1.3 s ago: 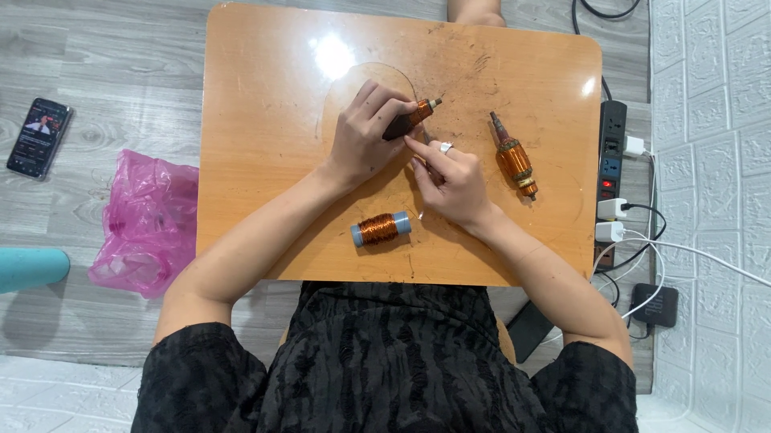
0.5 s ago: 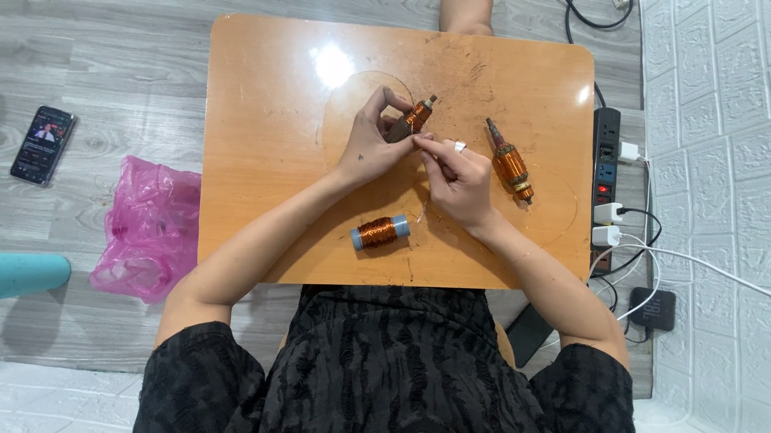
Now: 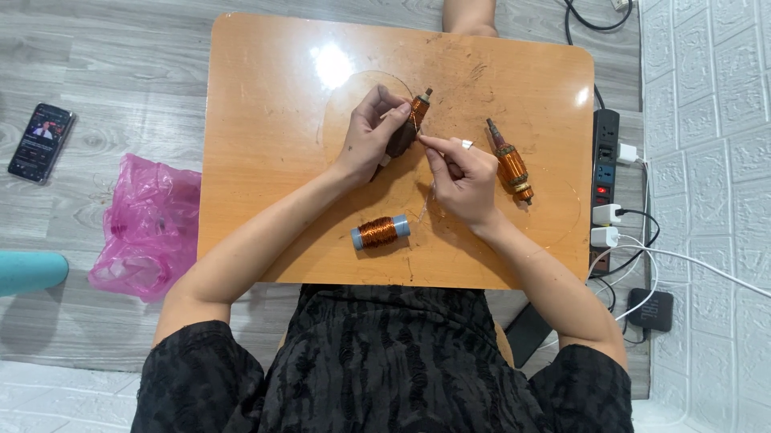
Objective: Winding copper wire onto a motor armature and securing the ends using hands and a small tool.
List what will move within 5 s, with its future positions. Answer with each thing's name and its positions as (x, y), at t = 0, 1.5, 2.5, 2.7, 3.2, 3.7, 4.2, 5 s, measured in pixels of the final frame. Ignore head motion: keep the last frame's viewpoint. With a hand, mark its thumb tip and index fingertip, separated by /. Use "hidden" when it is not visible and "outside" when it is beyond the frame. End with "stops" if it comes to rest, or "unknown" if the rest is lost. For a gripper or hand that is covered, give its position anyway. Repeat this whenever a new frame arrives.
dark motor armature with copper wire winding: (404, 132) (398, 135) (410, 147) (411, 148) (411, 148) (405, 140) stops
left hand: (402, 106)/(400, 107) (400, 109)/(409, 94) (427, 135)/(431, 117) (428, 135)/(432, 117) (429, 142)/(434, 124) (416, 122)/(423, 105) (409, 116)/(413, 102) (405, 118)/(403, 99)
right hand: (427, 145)/(416, 138) (434, 146)/(426, 140) (448, 128)/(459, 129) (448, 127)/(458, 128) (450, 127)/(461, 127) (434, 147)/(441, 148) (414, 162)/(417, 162) (421, 161)/(414, 140)

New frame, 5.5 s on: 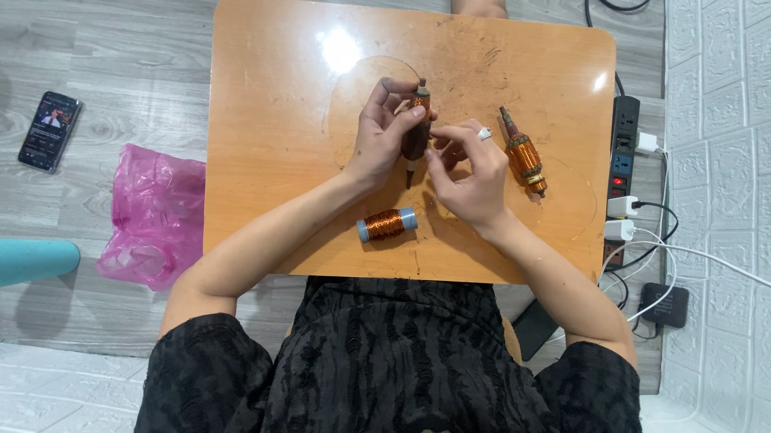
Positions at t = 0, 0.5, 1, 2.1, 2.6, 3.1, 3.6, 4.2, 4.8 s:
dark motor armature with copper wire winding: (416, 133) (420, 143) (422, 146) (420, 151) (421, 152) (410, 141) (427, 146) (430, 162) (422, 151)
left hand: (421, 114)/(413, 89) (429, 126)/(419, 103) (426, 127)/(418, 100) (425, 130)/(420, 106) (430, 131)/(427, 106) (417, 111)/(421, 87) (440, 129)/(450, 105) (442, 170)/(469, 136) (438, 160)/(447, 93)
right hand: (432, 151)/(433, 132) (431, 144)/(434, 139) (439, 139)/(430, 137) (440, 149)/(429, 138) (438, 156)/(431, 141) (450, 131)/(444, 127) (444, 132)/(445, 128) (445, 124)/(452, 127) (439, 138)/(444, 142)

